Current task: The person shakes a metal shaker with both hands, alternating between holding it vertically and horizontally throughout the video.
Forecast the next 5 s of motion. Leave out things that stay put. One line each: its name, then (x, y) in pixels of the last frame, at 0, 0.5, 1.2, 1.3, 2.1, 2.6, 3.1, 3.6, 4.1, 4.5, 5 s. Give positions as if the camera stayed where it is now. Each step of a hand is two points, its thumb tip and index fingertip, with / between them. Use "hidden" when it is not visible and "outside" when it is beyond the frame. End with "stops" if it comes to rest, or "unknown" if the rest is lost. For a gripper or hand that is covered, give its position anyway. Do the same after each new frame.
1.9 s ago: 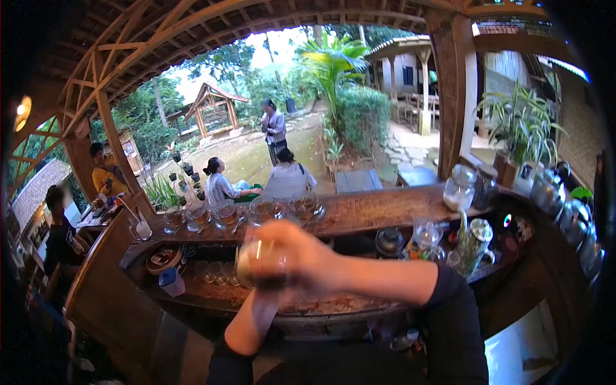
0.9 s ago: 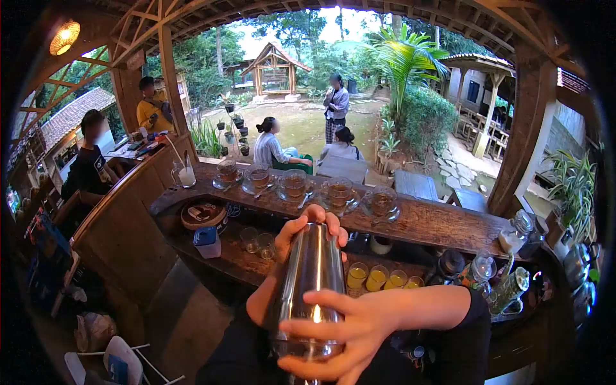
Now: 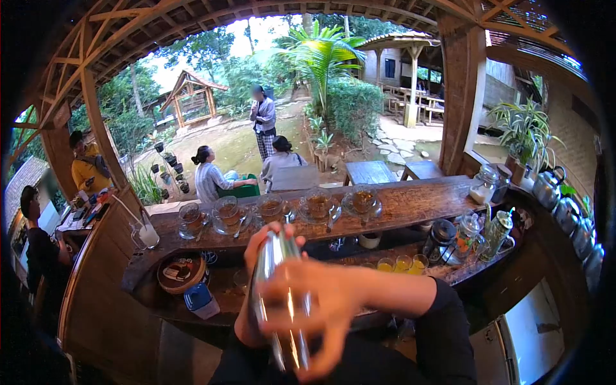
stainless steel cocktail shaker: (283, 295) (288, 253) (293, 303) (302, 283) (363, 283) (374, 238) (377, 243) (350, 278) (330, 286) (302, 293) (311, 268)
left hand: (264, 230)/(276, 231) (287, 235)/(298, 232) (268, 238)/(284, 239) (275, 233)/(291, 231) (324, 225)/(338, 228) (330, 251)/(340, 241) (367, 241)/(371, 233) (331, 222)/(344, 225) (298, 224)/(311, 227) (279, 220)/(296, 220) (283, 209)/(305, 204)
right hand: (310, 363)/(275, 329) (284, 285)/(274, 243) (332, 367)/(298, 351) (321, 331)/(293, 299) (404, 337)/(390, 324) (402, 269)/(404, 225) (390, 276)/(389, 244) (382, 319)/(388, 311) (371, 338)/(369, 344) (331, 340)/(324, 351) (323, 295)/(314, 278)

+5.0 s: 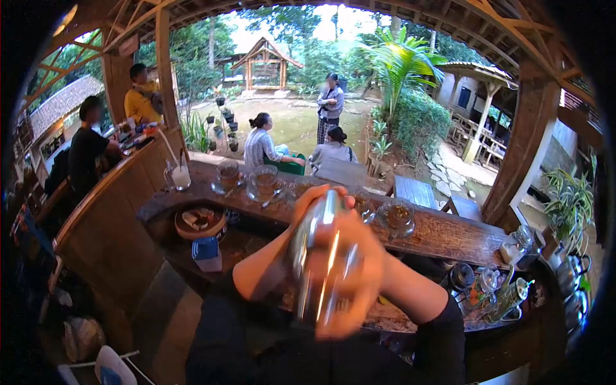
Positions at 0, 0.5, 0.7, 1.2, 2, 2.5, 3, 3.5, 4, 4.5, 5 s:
stainless steel cocktail shaker: (321, 260) (344, 225) (385, 319) (420, 336) (379, 329) (369, 311) (512, 311) (558, 275) (575, 300) (566, 330) (575, 306)
left hand: (317, 193)/(341, 196) (347, 217)/(366, 218) (373, 225)/(399, 231) (410, 252)/(427, 250) (369, 234)/(394, 239) (359, 234)/(380, 237) (503, 246)/(508, 254) (541, 251)/(541, 262) (568, 257)/(569, 264) (585, 269)/(585, 276) (572, 259)/(573, 266)
right hand: (322, 291)/(320, 270) (345, 266)/(339, 239) (387, 355)/(394, 370) (417, 360)/(436, 367) (384, 372)/outside (375, 351)/(382, 354) (508, 329)/(537, 309) (562, 289)/(584, 278) unknown

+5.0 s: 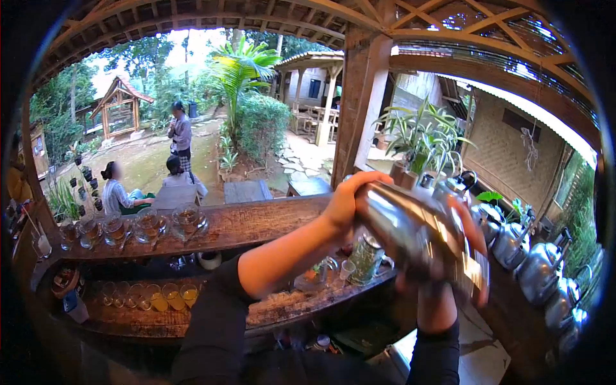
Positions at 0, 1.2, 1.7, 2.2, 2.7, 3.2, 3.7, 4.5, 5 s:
stainless steel cocktail shaker: (419, 236) (309, 304) (132, 307) (97, 266) (69, 299) (51, 310) (64, 299) (93, 302) (120, 280)
left hand: (375, 179)/(390, 186) (275, 211)/(301, 215) (128, 237)/(141, 237) (100, 269)/(102, 257) (72, 267)/(77, 259) (53, 258)/(53, 258) (63, 255)/(68, 253) (88, 251)/(94, 249) (116, 257)/(126, 248)
right hand: (409, 264)/(467, 236) (331, 330)/(340, 283) (132, 351)/(118, 373) (87, 299)/(72, 280) (70, 315)/(52, 311) unknown

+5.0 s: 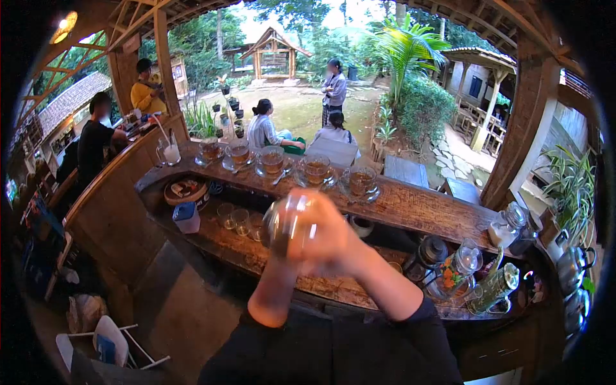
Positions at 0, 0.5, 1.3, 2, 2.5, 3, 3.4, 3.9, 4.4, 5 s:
stainless steel cocktail shaker: (292, 227) (311, 202) (290, 172) (233, 195) (304, 199) (493, 255) (547, 290) (543, 346) (537, 354) (565, 297)
left hand: (286, 198)/(303, 193) (300, 201)/(321, 195) (284, 177)/(301, 174) (261, 152)/(269, 157) (316, 182)/(330, 187) (474, 206)/(483, 222) (530, 241)/(533, 258) (548, 263)/(551, 275) (567, 264)/(572, 273) (556, 243)/(559, 258)
right hand: (296, 264)/(287, 237) (301, 247)/(305, 203) (268, 194)/(288, 160) (218, 232)/(204, 220) (291, 218)/(302, 183) (468, 288)/(520, 283) unknown

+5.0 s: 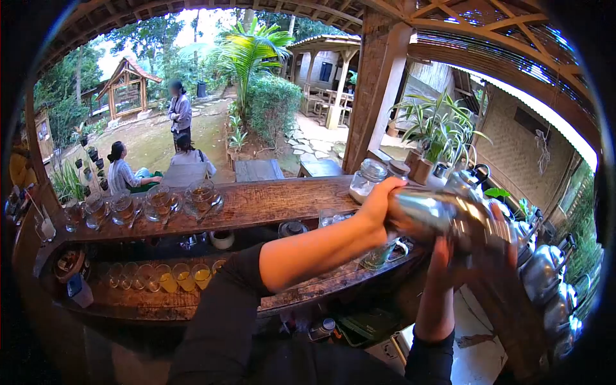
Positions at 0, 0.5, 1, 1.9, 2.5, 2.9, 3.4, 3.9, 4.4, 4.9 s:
stainless steel cocktail shaker: (446, 220) (449, 206) (469, 246) (178, 243) (88, 235) (84, 244) (79, 247) (64, 272) (70, 268) (88, 260)
left hand: (407, 177)/(421, 188) (404, 172)/(417, 181) (420, 167)/(435, 179) (180, 213)/(197, 209) (91, 239)/(91, 230) (91, 231)/(97, 227) (85, 237)/(92, 230) (69, 229)/(74, 225) (74, 230)/(80, 224) (97, 232)/(104, 230)
right hand: (437, 245)/(497, 217) (450, 231)/(512, 201) (462, 296)/(534, 241) (169, 285)/(146, 261) (80, 263)/(70, 229) (81, 289)/(69, 289) (69, 277)/(59, 252) (63, 300)/(47, 293) (71, 309)/(54, 304) (81, 282)/(64, 254)

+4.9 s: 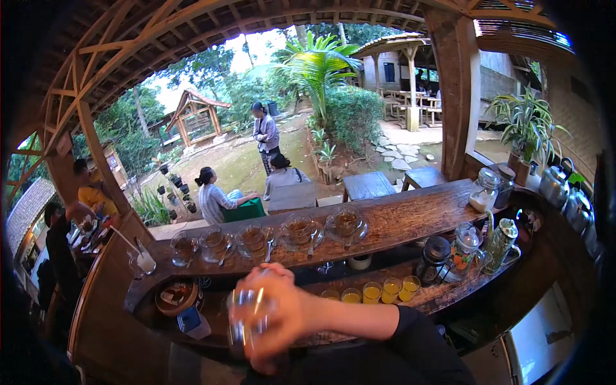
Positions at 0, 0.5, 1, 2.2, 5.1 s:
stainless steel cocktail shaker: (252, 314) (281, 277) (337, 266) (556, 195) (226, 276)
left hand: (245, 276)/(256, 273) (267, 272)/(275, 271) (311, 265)/(321, 259) (528, 176)/(538, 183) (217, 281)/(223, 282)
right hand: (263, 346)/(241, 324) (282, 308)/(273, 270) (351, 303)/(362, 263) (565, 211)/(584, 193) (219, 314)/(207, 288)

